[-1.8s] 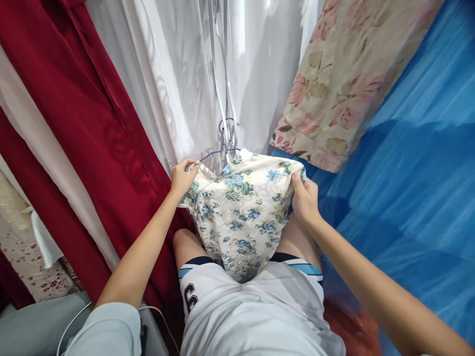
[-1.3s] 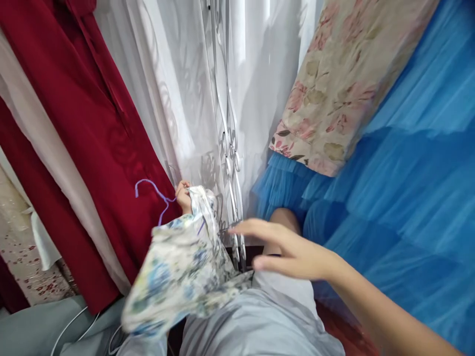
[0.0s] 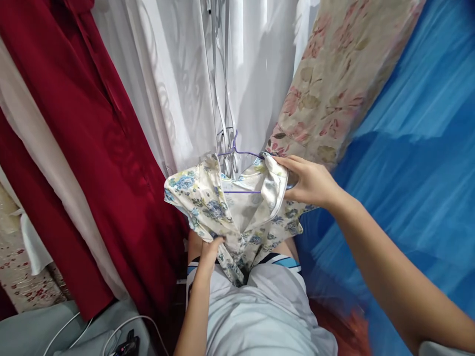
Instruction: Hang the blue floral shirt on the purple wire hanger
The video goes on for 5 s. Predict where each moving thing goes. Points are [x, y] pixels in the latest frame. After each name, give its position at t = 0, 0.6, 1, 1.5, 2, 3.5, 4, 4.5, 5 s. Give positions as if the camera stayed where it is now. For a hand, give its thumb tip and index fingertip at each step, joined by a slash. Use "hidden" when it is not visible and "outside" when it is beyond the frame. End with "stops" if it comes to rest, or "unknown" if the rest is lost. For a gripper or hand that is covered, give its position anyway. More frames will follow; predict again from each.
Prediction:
blue floral shirt: [234, 218] [240, 214] [241, 214] [244, 215] [245, 211] [252, 217] [263, 221] [270, 265] [241, 235]
right hand: [274, 189]/[269, 159] [236, 238]/[241, 245] [239, 242]/[243, 259] [247, 252]/[252, 264] [252, 217]/[251, 226] [256, 215]/[255, 224] [261, 235]/[264, 232] [272, 279]/[266, 273] [266, 212]/[263, 205]

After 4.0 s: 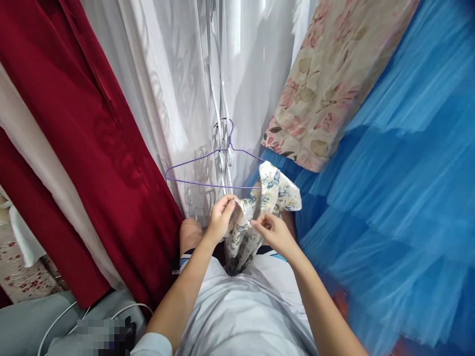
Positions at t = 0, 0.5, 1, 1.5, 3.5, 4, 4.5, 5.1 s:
blue floral shirt: [254, 213] [259, 254] [233, 226] [218, 216] hidden hidden [216, 204] [222, 203]
left hand: [238, 203]/[241, 205] [249, 233]/[259, 248] [190, 215]/[191, 215] [188, 177]/[194, 174] unknown
right hand: [252, 226]/[255, 224] [260, 267]/[255, 261] [257, 204]/[255, 197] [236, 185]/[244, 191] outside/[230, 290] [256, 268]/[239, 268] [232, 224]/[232, 226] [238, 220]/[241, 225]

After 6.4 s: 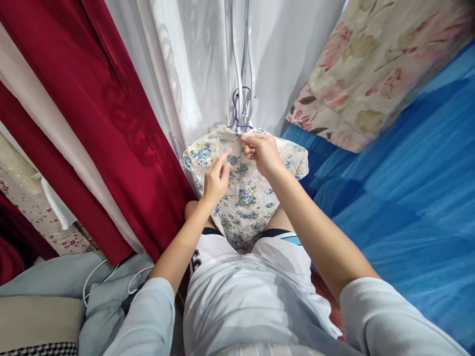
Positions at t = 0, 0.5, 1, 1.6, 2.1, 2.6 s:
blue floral shirt: [243, 186] [239, 183] [250, 188] [259, 220] [305, 230] [249, 192]
left hand: [229, 167]/[231, 155] [192, 124]/[195, 132] [206, 178]/[208, 180] [257, 182]/[252, 168] [268, 223]/[269, 219] [210, 180]/[205, 185]
right hand: [241, 140]/[245, 143] [242, 166]/[246, 171] [260, 193]/[263, 200] [257, 197]/[255, 199] [315, 181]/[332, 186] [263, 137]/[266, 140]

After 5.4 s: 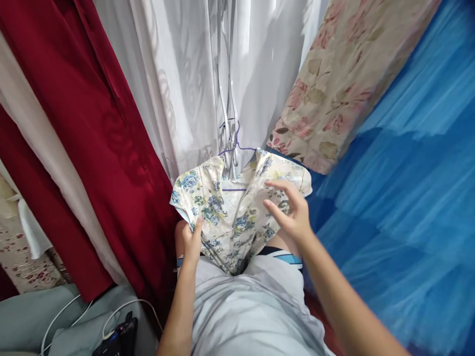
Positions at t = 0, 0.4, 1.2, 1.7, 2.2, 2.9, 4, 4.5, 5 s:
blue floral shirt: hidden [234, 204] [241, 202] [242, 208] [239, 202] [240, 207] [255, 210] [244, 246] [252, 240]
right hand: [263, 204]/[264, 189] [230, 229]/[232, 237] [247, 196]/[250, 205] [241, 168]/[245, 176] [243, 183]/[248, 191] [235, 179]/[240, 184] [264, 214]/[266, 221] [244, 228]/[233, 225] [272, 219]/[268, 215]

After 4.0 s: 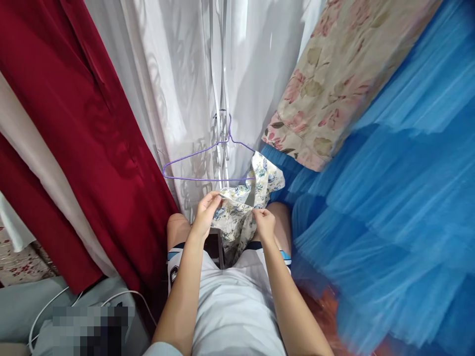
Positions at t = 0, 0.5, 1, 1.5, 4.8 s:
blue floral shirt: [246, 206] [230, 242] [240, 236] [215, 205] [209, 205]
left hand: [221, 198]/[222, 195] [226, 208]/[235, 198] [205, 235]/[196, 229] [184, 176]/[181, 172] unknown
right hand: [256, 209]/[258, 216] [231, 224]/[221, 221] [261, 216]/[257, 211] [238, 178]/[248, 186] [224, 222]/[222, 216]

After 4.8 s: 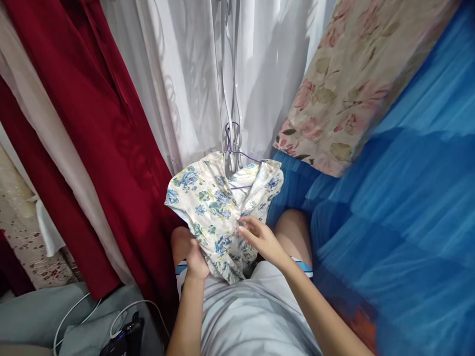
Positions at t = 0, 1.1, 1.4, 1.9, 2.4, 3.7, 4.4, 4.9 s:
blue floral shirt: [224, 213] [229, 211] [234, 206] [234, 207] [238, 211] [248, 230] [252, 250] [280, 220]
right hand: [240, 230]/[237, 224] [245, 224]/[247, 230] [242, 230]/[244, 236] [231, 169]/[237, 176] [239, 161]/[245, 166] [255, 221]/[261, 230] [259, 217]/[261, 227] [305, 156]/[315, 174]

